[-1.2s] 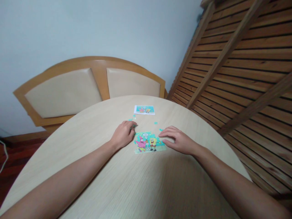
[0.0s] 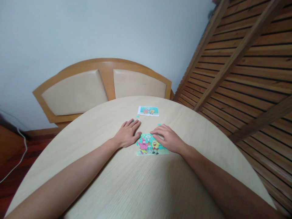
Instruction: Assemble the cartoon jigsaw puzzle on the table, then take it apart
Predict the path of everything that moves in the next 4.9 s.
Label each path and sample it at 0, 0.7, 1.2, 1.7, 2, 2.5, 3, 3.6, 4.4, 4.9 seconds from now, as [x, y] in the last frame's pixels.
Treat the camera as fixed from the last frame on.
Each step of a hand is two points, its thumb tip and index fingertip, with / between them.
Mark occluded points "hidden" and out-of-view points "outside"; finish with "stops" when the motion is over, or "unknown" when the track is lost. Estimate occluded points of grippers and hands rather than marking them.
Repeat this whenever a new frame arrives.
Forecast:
partly assembled cartoon jigsaw puzzle: [152, 145] [152, 145] [158, 140] stops
left hand: [141, 133]/[141, 123] [138, 130]/[140, 125] [138, 132]/[142, 132] [141, 142]/[144, 138] [141, 146]/[147, 139] [141, 148]/[144, 149] [140, 137]/[142, 139] [131, 129]/[131, 123] [132, 129]/[136, 128] [132, 129]/[134, 128]
right hand: [153, 136]/[150, 135] [152, 145]/[147, 138] [159, 139]/[156, 137] [158, 139]/[157, 137] [158, 139]/[156, 138] [158, 139]/[156, 137] [172, 127]/[168, 124] [168, 129]/[167, 129] [164, 129]/[164, 129] [164, 130]/[161, 131]

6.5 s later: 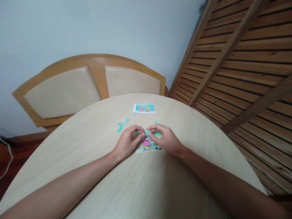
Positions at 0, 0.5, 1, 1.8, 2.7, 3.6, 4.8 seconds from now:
turquoise jigsaw piece: [147, 133] [153, 129] [158, 128] hidden hidden hidden hidden
left hand: [143, 134]/[144, 132] [148, 150]/[152, 146] [147, 150]/[150, 146] [147, 152]/[151, 148] [146, 152]/[152, 148] [130, 128]/[132, 126] [120, 126]/[121, 123]
right hand: [149, 134]/[146, 130] [155, 128]/[153, 128] [159, 127]/[156, 122] [160, 131]/[154, 123] [159, 131]/[154, 123] [158, 131]/[154, 127] [158, 131]/[153, 128]

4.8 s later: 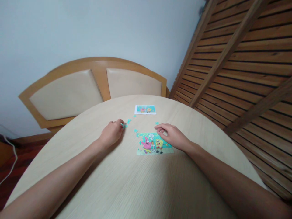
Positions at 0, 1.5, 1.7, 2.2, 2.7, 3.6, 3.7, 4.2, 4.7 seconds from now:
turquoise jigsaw piece: [123, 125] [140, 145] [141, 147] stops
left hand: [121, 127]/[123, 124] [142, 141]/[141, 135] [144, 144]/[143, 136] [144, 146]/[143, 139] [144, 146]/[142, 140] [144, 147]/[143, 139] [144, 147]/[143, 140] [144, 146]/[145, 140] [140, 136]/[141, 133]
right hand: [159, 132]/[155, 129] [148, 153]/[144, 145] [149, 153]/[145, 146] stops

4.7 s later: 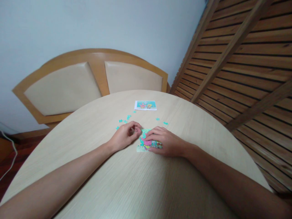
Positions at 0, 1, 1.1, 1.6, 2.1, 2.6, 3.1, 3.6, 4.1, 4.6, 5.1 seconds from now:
turquoise jigsaw piece: [125, 122] hidden hidden [123, 122] [132, 122] [146, 133] [146, 135] [147, 136] [147, 136] [149, 134] [160, 127]
left hand: [141, 133]/[141, 129] [132, 126]/[135, 123] [128, 122]/[129, 120] [125, 123]/[126, 120] [131, 123]/[132, 121] [145, 136]/[143, 127] [145, 137]/[144, 129] [145, 136]/[144, 128] [146, 138]/[145, 129] [144, 135]/[145, 131] [146, 146]/[149, 135]
right hand: [148, 150]/[145, 143] [149, 159]/[142, 149] [149, 158]/[142, 149] [150, 154]/[144, 146] [151, 151]/[145, 145] [149, 138]/[148, 134] [150, 136]/[149, 136] [149, 137]/[148, 134] [149, 137]/[148, 134] [153, 133]/[150, 133] [160, 124]/[158, 122]

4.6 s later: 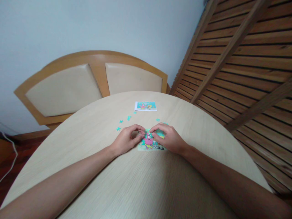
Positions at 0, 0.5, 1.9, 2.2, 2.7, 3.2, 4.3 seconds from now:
turquoise jigsaw piece: [150, 134] [160, 127] [144, 131] [145, 132] [145, 132] [143, 131] hidden
left hand: [144, 136]/[145, 132] [146, 146]/[150, 135] [142, 132]/[143, 132] [143, 133]/[143, 134] [143, 134]/[145, 133] [141, 132]/[142, 129] [133, 128]/[138, 126]
right hand: [153, 133]/[150, 134] [160, 124]/[158, 123] [148, 142]/[145, 135] stops

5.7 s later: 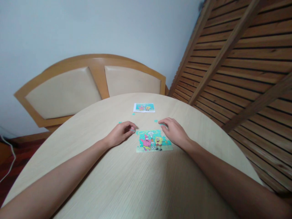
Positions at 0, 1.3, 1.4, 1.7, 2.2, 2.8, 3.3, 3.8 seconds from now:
turquoise and white jigsaw piece: [133, 130] [158, 126] [163, 125] [165, 129] stops
left hand: [134, 131]/[136, 129] [148, 150]/[153, 141] [147, 154]/[153, 146] [147, 152]/[150, 146] [146, 153]/[151, 149] [147, 153]/[151, 149] [145, 148]/[148, 146] [137, 132]/[139, 132]
right hand: [162, 126]/[158, 124] [159, 127]/[156, 124] [165, 126]/[162, 124] [168, 131]/[164, 128] [164, 125]/[162, 125] [159, 127]/[154, 124] [158, 130]/[155, 128] [158, 129]/[156, 128]

